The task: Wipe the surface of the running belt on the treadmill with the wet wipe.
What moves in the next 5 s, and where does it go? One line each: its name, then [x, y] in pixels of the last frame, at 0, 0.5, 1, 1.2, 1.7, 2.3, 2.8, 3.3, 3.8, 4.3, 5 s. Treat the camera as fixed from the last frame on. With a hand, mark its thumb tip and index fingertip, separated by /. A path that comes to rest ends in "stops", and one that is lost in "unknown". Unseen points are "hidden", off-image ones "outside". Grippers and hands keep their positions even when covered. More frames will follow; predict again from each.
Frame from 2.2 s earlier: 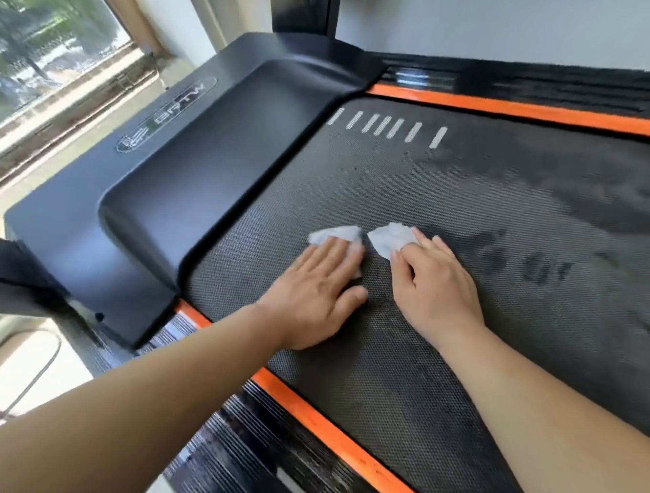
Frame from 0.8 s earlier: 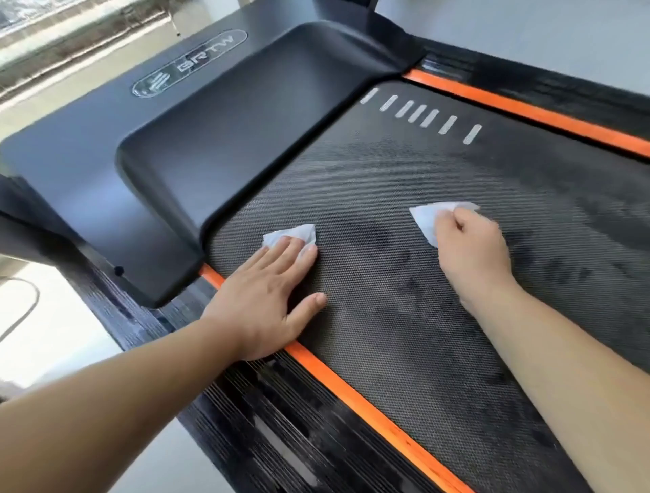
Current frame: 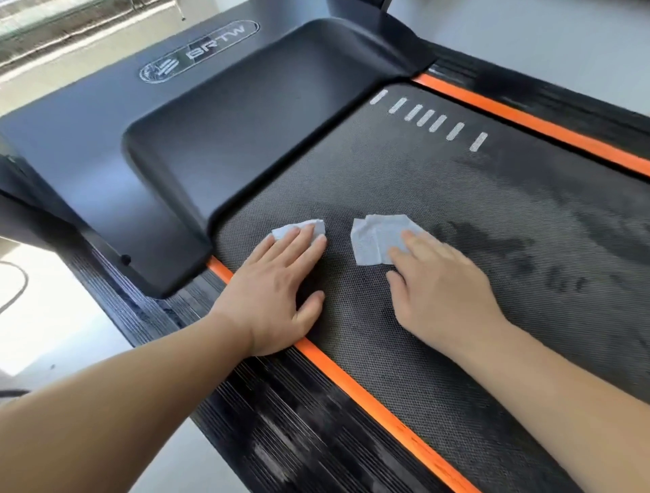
white wet wipe: [301, 232] [300, 229] [309, 190] [363, 191] [385, 141] [396, 110] [446, 118] [424, 102] [435, 114] [435, 102] [426, 102]
white wet wipe: [384, 239] [383, 190] [408, 204] [440, 181] [487, 176] [457, 159] [494, 152] [493, 151] [498, 150] [495, 149] [511, 137]
left hand: [320, 292]/[321, 236] [329, 289]/[320, 234] [328, 223]/[320, 186] [373, 219]/[369, 187] [402, 165]/[395, 144] [421, 135]/[410, 112] [454, 139]/[454, 118] [447, 135]/[449, 111] [445, 144]/[452, 121] [461, 129]/[456, 106] [423, 106]/[421, 106]
right hand: [388, 277]/[392, 260] [349, 207]/[356, 187] [393, 218]/[389, 198] [399, 205]/[402, 183] [455, 196]/[449, 177] [437, 174]/[433, 153] [468, 158]/[452, 152] [465, 167]/[458, 146] [471, 160]/[458, 146] [468, 162]/[456, 147] [498, 140]/[494, 138]

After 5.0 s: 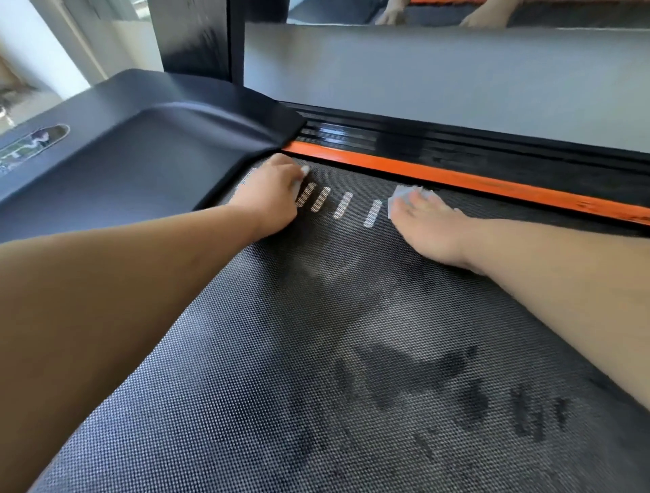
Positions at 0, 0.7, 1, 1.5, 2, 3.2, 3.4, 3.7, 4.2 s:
white wet wipe: [303, 173] [294, 209] [344, 249] [375, 204] [368, 192] [362, 246] [370, 263] [363, 262] [360, 259]
white wet wipe: [408, 196] [412, 204] [406, 255] [452, 218] [505, 220] [525, 240] [526, 262] [514, 323] [479, 225]
left hand: [298, 180]/[300, 178] [305, 237]/[314, 209] [339, 273]/[359, 239] [404, 236]/[414, 207] [388, 217]/[378, 194] [441, 303]/[408, 254] [438, 320]/[410, 261] [435, 322]/[416, 261] [440, 312]/[411, 246]
right hand: [393, 207]/[392, 198] [402, 228]/[410, 227] [410, 295]/[395, 257] [440, 250]/[433, 219] [489, 243]/[502, 266] [486, 263]/[502, 231] [502, 303]/[496, 256] [511, 397]/[497, 318] [452, 233]/[469, 219]

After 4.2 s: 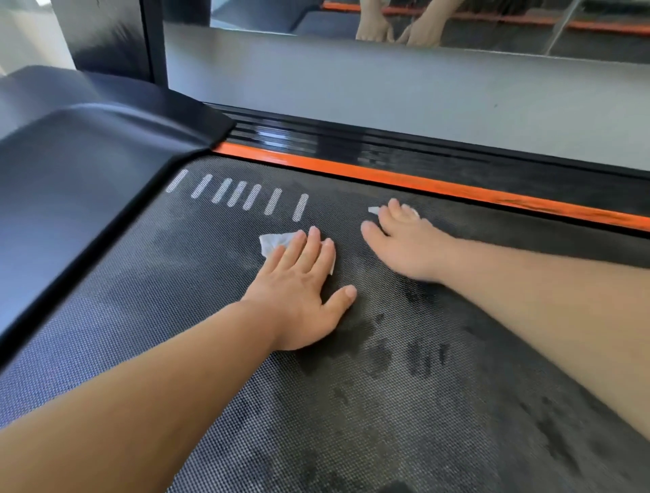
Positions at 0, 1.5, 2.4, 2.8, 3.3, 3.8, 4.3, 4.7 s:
white wet wipe: [285, 247] [311, 189] [374, 195] [336, 190] [361, 241] [359, 300] [371, 259] [378, 351]
white wet wipe: [387, 211] [449, 222] [451, 221] [448, 220] [450, 222] [448, 314] [459, 321] [435, 360]
left hand: [353, 286]/[330, 233] [355, 217]/[343, 213] [408, 225]/[401, 209] [390, 209]/[372, 191] [377, 272]/[375, 240] [381, 367]/[383, 315] [391, 303]/[388, 265] [387, 433]/[401, 365]
right hand: [363, 220]/[381, 207] [443, 258]/[445, 221] [443, 257]/[444, 219] [445, 257]/[443, 221] [463, 257]/[456, 236] [473, 349]/[454, 312] [469, 357]/[449, 307] [427, 393]/[389, 348]

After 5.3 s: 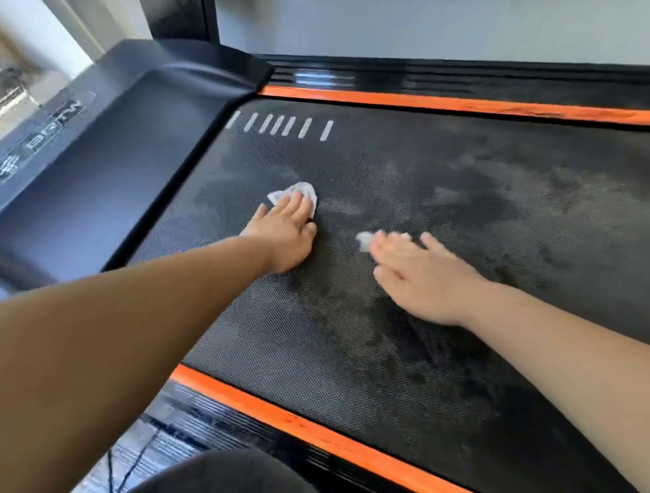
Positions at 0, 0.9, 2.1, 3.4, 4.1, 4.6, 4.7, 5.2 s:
white wet wipe: [296, 197] [363, 303] [347, 286] [365, 382] [400, 382] [373, 393] [373, 393] [393, 393]
white wet wipe: [372, 241] [413, 306] [460, 281] [430, 372] [433, 372] [493, 366] [503, 369] [528, 363]
left hand: [309, 222]/[306, 194] [359, 346]/[368, 301] [354, 327]/[350, 282] [400, 435]/[375, 363] [429, 408]/[404, 349] [474, 412]/[470, 409] [496, 406]/[499, 407] [509, 356]/[523, 353]
right hand: [383, 259]/[376, 232] [402, 330]/[393, 290] [454, 327]/[453, 284] [450, 401]/[424, 349] [442, 370]/[457, 385] [507, 332]/[497, 335] [505, 344]/[496, 342] [554, 383]/[519, 352]

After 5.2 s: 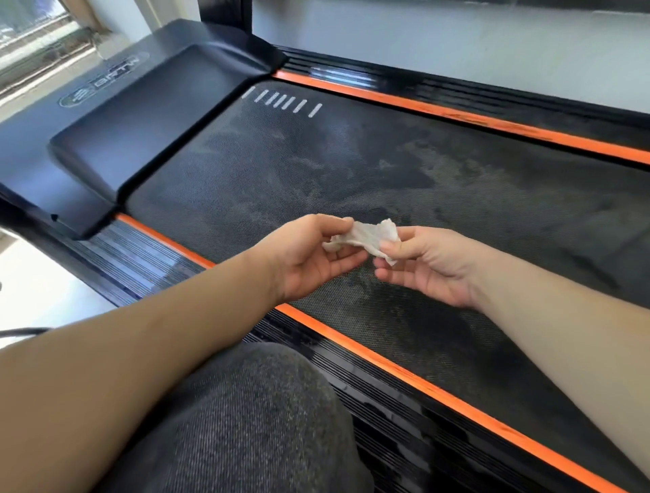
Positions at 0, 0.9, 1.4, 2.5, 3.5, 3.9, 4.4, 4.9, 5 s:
white wet wipe: [290, 245] [310, 249] [294, 250] [289, 250] [314, 252] [340, 288] [327, 261] [349, 260] [322, 229]
white wet wipe: [368, 238] [405, 201] [346, 255] [352, 274] [369, 301] [378, 310] [381, 316] [383, 284] [385, 276]
left hand: [352, 226]/[362, 227] [308, 252]/[308, 249] [302, 286]/[310, 260] [285, 264]/[292, 259] [296, 281]/[324, 255] [313, 301]/[351, 284] [334, 300]/[343, 266] [345, 290]/[359, 261] [323, 255]/[327, 232]
right hand: [380, 251]/[372, 241] [387, 204]/[391, 214] [343, 293]/[346, 268] [354, 300]/[355, 270] [376, 322]/[376, 291] [384, 346]/[371, 308] [386, 343]/[379, 307] [375, 317]/[380, 279] [376, 303]/[384, 270]

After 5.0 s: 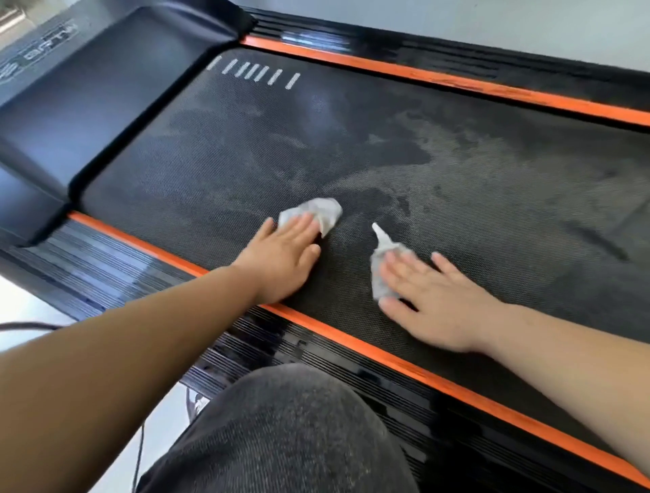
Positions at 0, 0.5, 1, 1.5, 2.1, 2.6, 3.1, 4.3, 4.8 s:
white wet wipe: [313, 215] [244, 236] [282, 254] [257, 247] [186, 224] [230, 215] [247, 222] [349, 148] [371, 169]
white wet wipe: [387, 264] [337, 291] [337, 286] [281, 228] [277, 238] [421, 211] [378, 213] [421, 160] [421, 155]
left hand: [316, 245]/[318, 218] [268, 275]/[265, 249] [280, 304]/[297, 265] [266, 288]/[266, 256] [221, 256]/[208, 236] [225, 229]/[224, 208] [243, 216]/[239, 210] [354, 123]/[351, 138] [376, 194]/[375, 166]
right hand: [380, 295]/[384, 256] [345, 334]/[332, 305] [325, 321]/[327, 283] [261, 260]/[274, 233] [266, 269]/[278, 235] [381, 236]/[410, 211] [346, 240]/[372, 209] [410, 176]/[417, 155] [410, 171]/[415, 149]

